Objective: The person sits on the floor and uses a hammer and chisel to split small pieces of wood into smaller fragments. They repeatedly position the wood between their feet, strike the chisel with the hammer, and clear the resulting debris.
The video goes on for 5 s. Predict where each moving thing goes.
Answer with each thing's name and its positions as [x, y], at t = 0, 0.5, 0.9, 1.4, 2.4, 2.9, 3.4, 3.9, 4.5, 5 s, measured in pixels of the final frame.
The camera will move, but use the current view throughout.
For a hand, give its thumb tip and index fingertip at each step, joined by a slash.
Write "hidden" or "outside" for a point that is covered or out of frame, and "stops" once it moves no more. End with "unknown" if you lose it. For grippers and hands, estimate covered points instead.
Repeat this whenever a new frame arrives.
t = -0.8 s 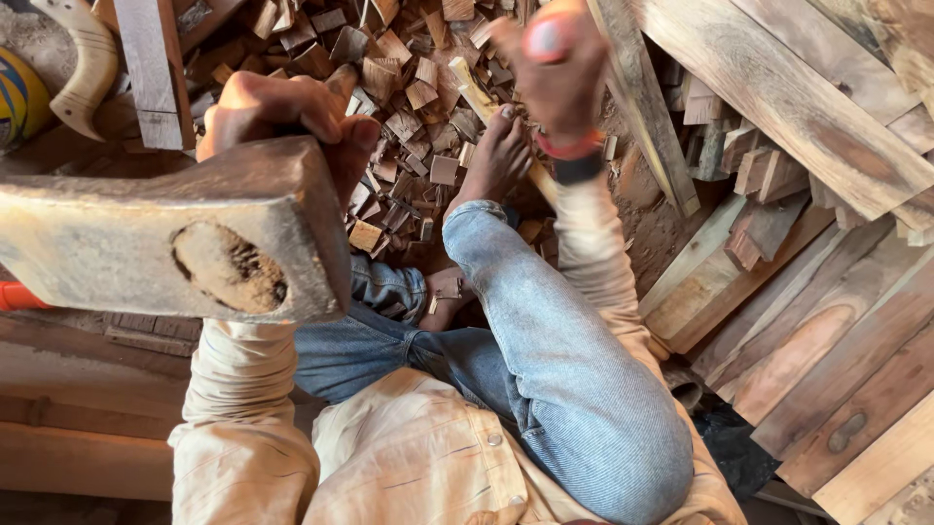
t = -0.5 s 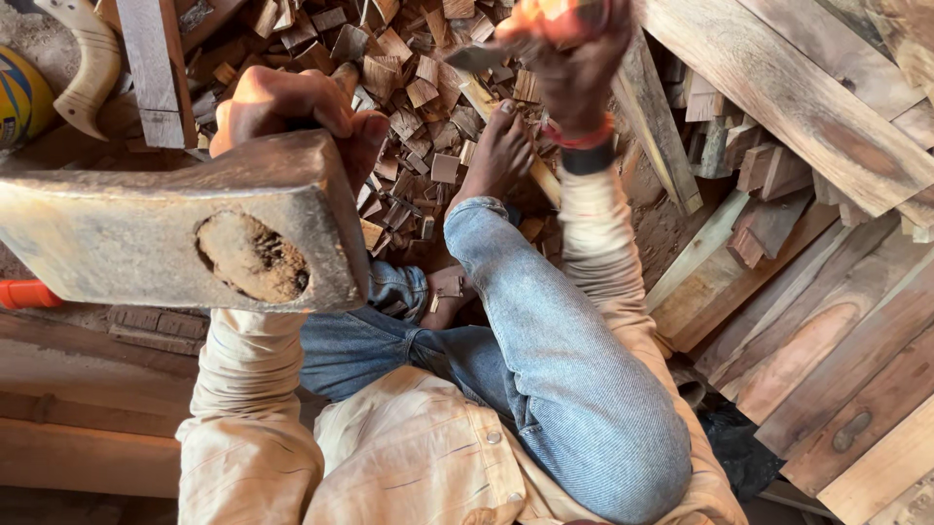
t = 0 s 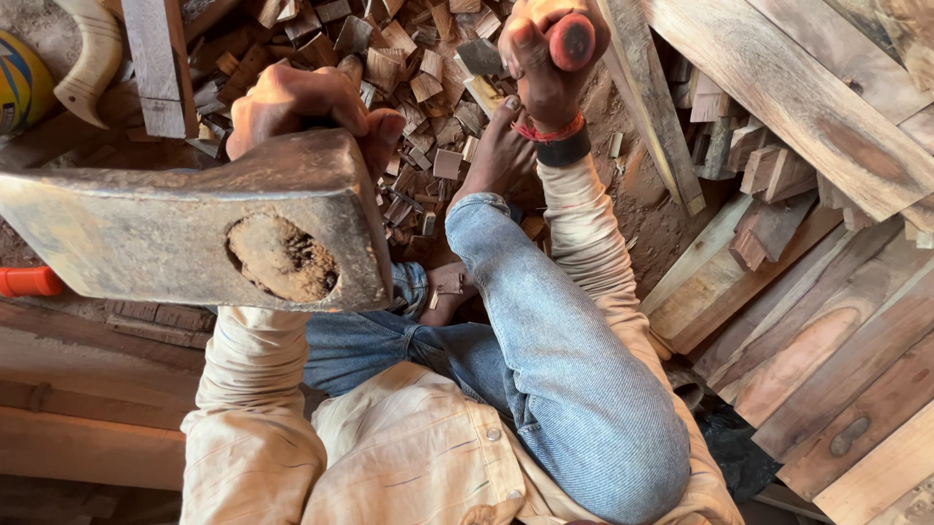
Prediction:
steel adze hammer with wooden handle: [248, 219] [326, 241] [415, 83] [302, 137] [274, 276] [269, 282] [247, 271] [237, 267] [233, 274] [242, 272]
red-handled chisel: hidden hidden [627, 62] [630, 26] [596, 59] [580, 71] [580, 71] [580, 71] [580, 71] [562, 51]
long pale wooden stick: [490, 102] [490, 102] [490, 102] [490, 102] [490, 102] [545, 157] [741, 142] [591, 161] [553, 160] [566, 175]
left hand: [398, 113]/[346, 105] [438, 160]/[404, 132] [437, 96]/[439, 52] [431, 88]/[406, 68] [371, 185]/[328, 179] [368, 189]/[325, 183] [355, 179]/[307, 174] [350, 164]/[302, 168] [346, 172]/[297, 172] [351, 171]/[303, 181]
right hand: [521, 34]/[532, 35] [461, 70]/[485, 87] [453, 33]/[472, 37] outside [518, 64]/[535, 29] [544, 184]/[554, 167] [737, 145]/[763, 109] [623, 168]/[620, 154] [564, 170]/[548, 191] [507, 66]/[523, 21]

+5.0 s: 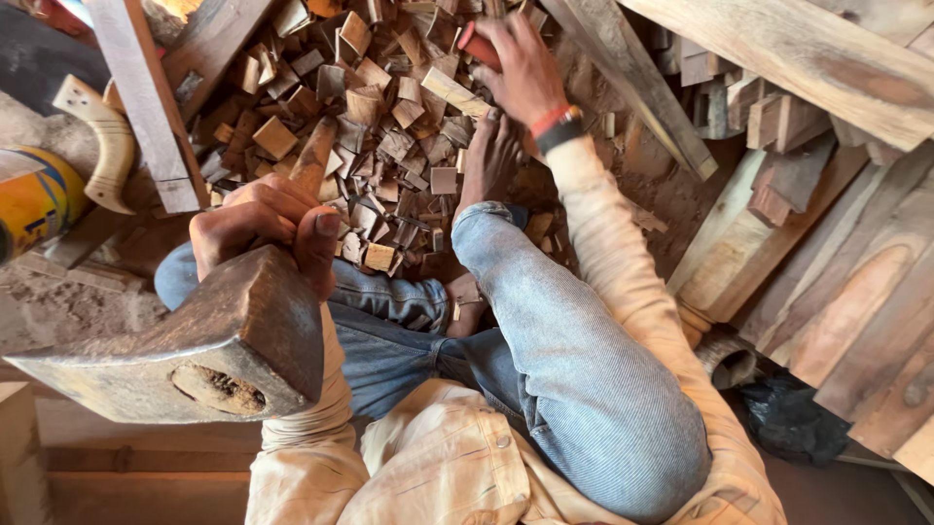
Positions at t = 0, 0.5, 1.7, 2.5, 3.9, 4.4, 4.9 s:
steel adze hammer with wooden handle: [241, 321] [230, 316] [192, 282] [113, 218] [288, 79] [197, 215] [240, 247]
red-handled chisel: [490, 55] hidden [557, 116] [571, 97] [626, 72] [536, 90] [502, 83]
left hand: [325, 208]/[282, 227] [319, 205]/[269, 214] [308, 171]/[291, 172] [316, 194]/[265, 142] [374, 140]/[337, 103] [317, 119]/[309, 136] [336, 128]/[326, 138]

